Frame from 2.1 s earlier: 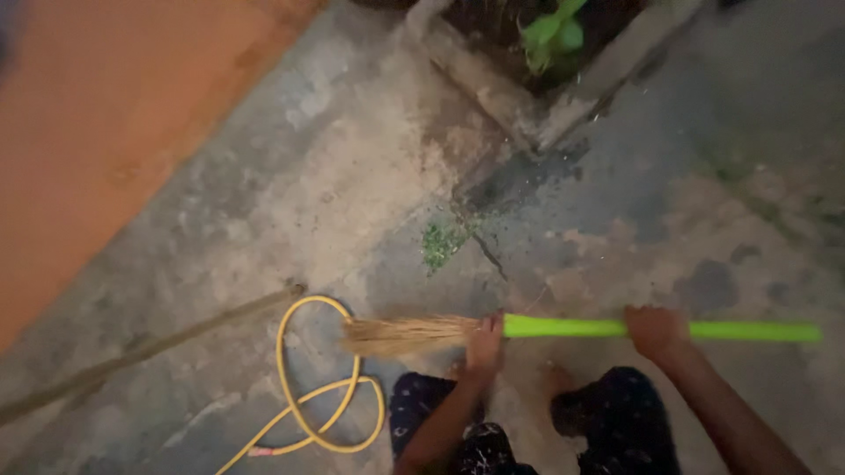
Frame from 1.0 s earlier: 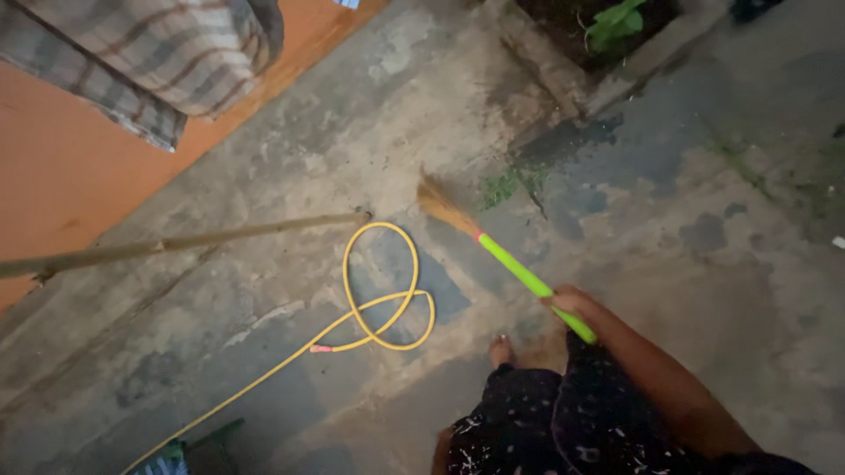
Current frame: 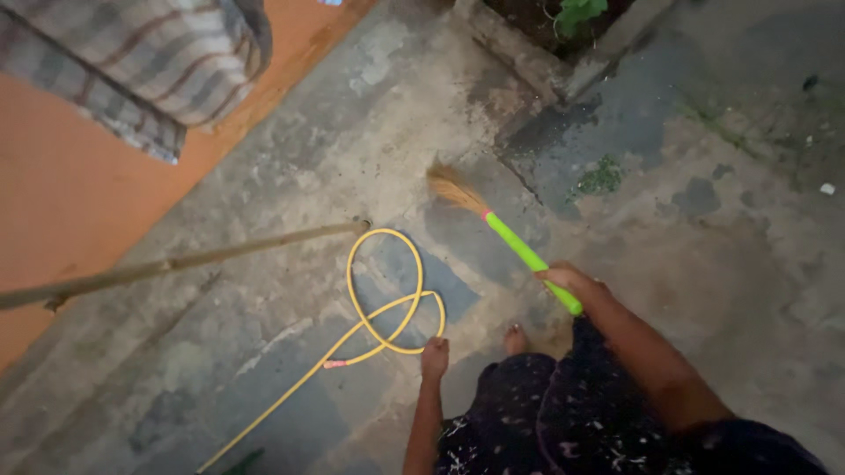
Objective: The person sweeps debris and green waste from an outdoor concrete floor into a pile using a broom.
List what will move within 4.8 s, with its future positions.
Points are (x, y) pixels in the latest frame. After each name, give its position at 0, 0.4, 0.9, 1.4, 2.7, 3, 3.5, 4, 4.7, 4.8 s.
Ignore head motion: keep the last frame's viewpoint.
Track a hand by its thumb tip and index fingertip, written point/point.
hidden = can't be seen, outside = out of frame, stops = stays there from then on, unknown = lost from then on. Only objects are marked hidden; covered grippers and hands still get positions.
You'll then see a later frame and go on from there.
grass broom with green handle: (503, 231) (553, 243) (538, 282) (562, 254) (675, 349) (767, 330) (687, 310) (682, 310) (720, 266) (668, 269)
left hand: (447, 334)/(444, 339) (468, 327)/(469, 329) (490, 300)/(488, 302) (503, 299)/(503, 297) (574, 298)/(571, 298) (633, 321)/(628, 322) (658, 344)/(656, 343) (693, 344)/(690, 342) (698, 308)/(692, 304) (700, 286)/(693, 285)
right hand: (530, 275)/(541, 287) (537, 303)/(549, 314) (565, 329)/(575, 338) (576, 325)/(588, 329) (728, 407)/(732, 409) (770, 396)/(777, 405) (741, 394)/(749, 384) (742, 365)/(751, 364) (752, 357)/(761, 361) (730, 345)/(733, 344)

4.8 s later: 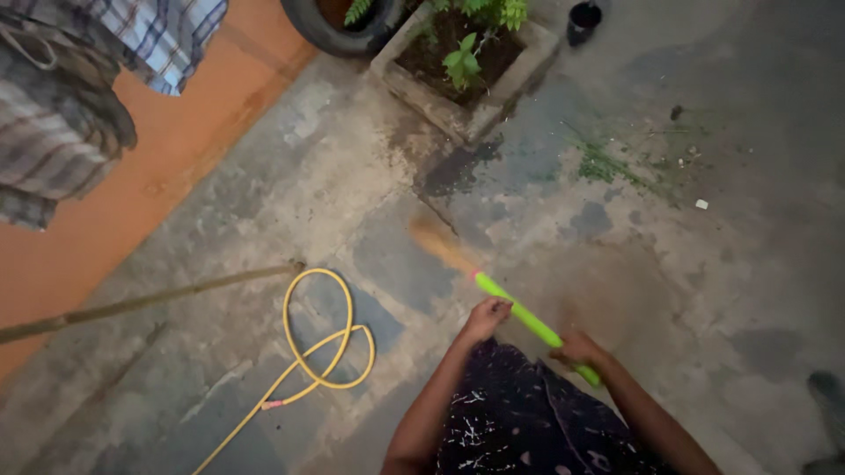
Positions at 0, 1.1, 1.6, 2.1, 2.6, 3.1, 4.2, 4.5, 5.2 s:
grass broom with green handle: (495, 290) (493, 244) (572, 200) (524, 246) (603, 166) (565, 143) (579, 116) (576, 108) (577, 127)
left hand: (512, 304)/(512, 304) (465, 243)/(469, 244) (458, 227)/(463, 229) (480, 198)/(484, 200) (481, 189)/(484, 193) (509, 170)/(512, 171) (521, 164)/(523, 165) (523, 168)/(526, 169) (539, 151)/(540, 155)
right hand: (542, 354)/(550, 353) (526, 293)/(540, 303) (562, 266)/(575, 284) (580, 272)/(589, 265) (597, 223)/(609, 237) (576, 192)/(585, 208) (578, 153)/(584, 172) (562, 167)/(568, 179) (576, 191)/(584, 198)

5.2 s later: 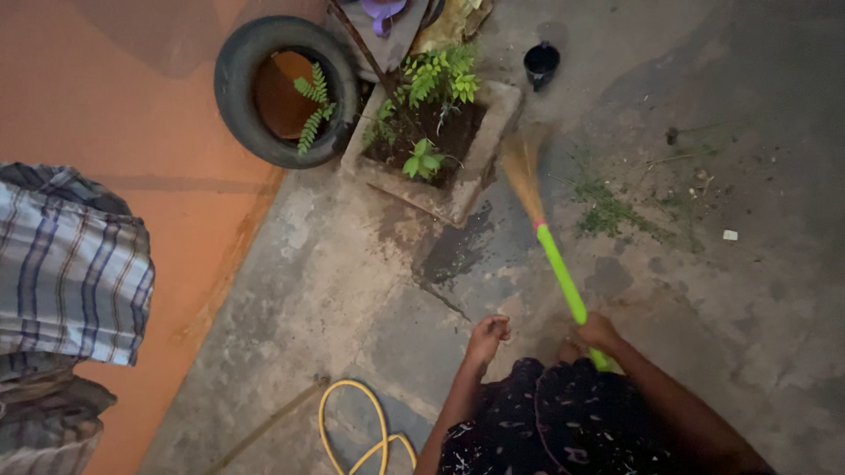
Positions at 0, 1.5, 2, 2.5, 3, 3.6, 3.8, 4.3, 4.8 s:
grass broom with green handle: (549, 245) (519, 216) (535, 225) (573, 226) (632, 263) (646, 324) (709, 317) (684, 250) (660, 297)
left hand: (507, 316)/(511, 315) (485, 338)/(490, 333) (496, 327)/(492, 316) (497, 315)/(498, 306) (501, 307)/(505, 300) (537, 309)/(541, 303) (533, 309)/(537, 303) (540, 295)/(543, 295) (509, 254)/(516, 258)
right hand: (566, 324)/(579, 325) (520, 260)/(520, 271) (550, 245)/(553, 252) (583, 292)/(597, 306) (666, 321)/(681, 324) (708, 389)/(730, 395) (757, 379)/(781, 395) (668, 353)/(666, 379) (578, 318)/(574, 324)

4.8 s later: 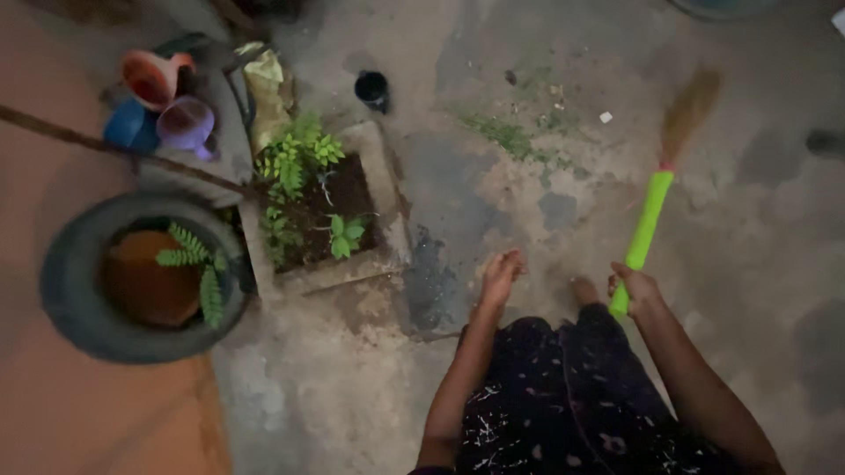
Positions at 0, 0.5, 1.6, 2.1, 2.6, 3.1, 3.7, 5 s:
grass broom with green handle: (656, 194) (540, 271) (592, 248) (574, 287) (599, 229) (540, 249) (532, 153) (476, 102)
left hand: (516, 255)/(521, 253) (504, 275)/(510, 277) (532, 281)/(535, 271) (444, 273)/(447, 268) (452, 265)/(455, 254) (436, 265)/(434, 254) (461, 236)/(460, 226) (438, 192)/(442, 190)
right hand: (610, 260)/(611, 267) (520, 311)/(522, 317) (534, 301)/(545, 296) (540, 314)/(542, 317) (562, 295)/(583, 306) (513, 273)/(521, 282) (556, 240)/(569, 231) (510, 165)/(526, 175)

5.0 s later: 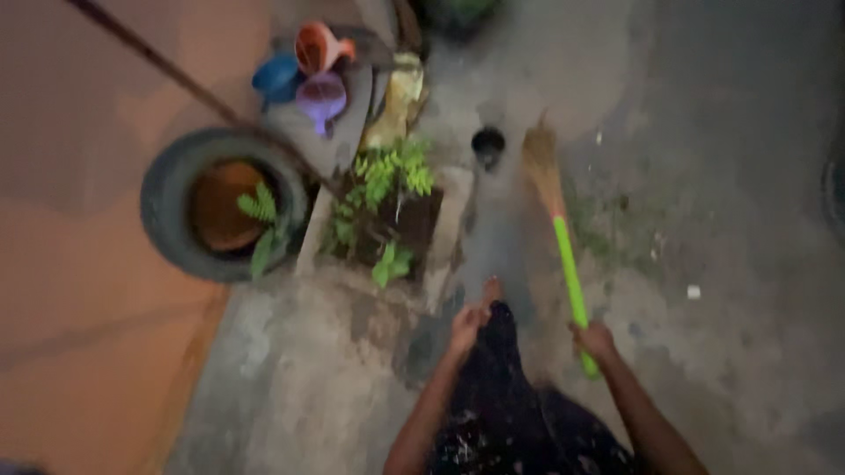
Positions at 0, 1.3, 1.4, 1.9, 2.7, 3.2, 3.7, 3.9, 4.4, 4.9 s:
grass broom with green handle: (564, 241) (555, 164) (553, 171) (547, 177) (558, 186) (722, 164) outside outside outside outside
black plastic mug: (487, 145) (487, 145) (487, 145) (490, 139) (465, 160) (614, 83) outside outside outside outside
left hand: (483, 302)/(489, 300) (508, 162)/(508, 158) (507, 167)/(506, 164) (505, 159)/(504, 151) (464, 168)/(460, 163) (587, 120)/(597, 114) (813, 190)/(835, 187) outside outside outside
right hand: (562, 317)/(573, 334) (519, 211)/(522, 220) (519, 213)/(522, 222) (514, 213)/(516, 220) (535, 218)/(533, 229) (670, 205)/(663, 215) (842, 318)/(833, 320) outside outside outside

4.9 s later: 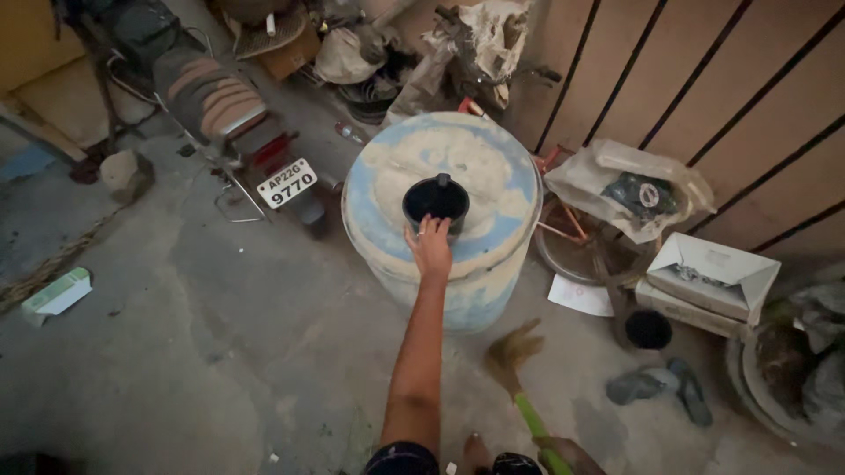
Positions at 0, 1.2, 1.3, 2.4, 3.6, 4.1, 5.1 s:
grass broom with green handle: (528, 412) outside outside outside outside outside outside
black plastic mug: (436, 207) (458, 269) (458, 269) hidden hidden hidden hidden
left hand: (441, 240)/(446, 219) outside outside outside outside outside outside
right hand: (537, 433)/(534, 439) outside outside outside outside outside outside

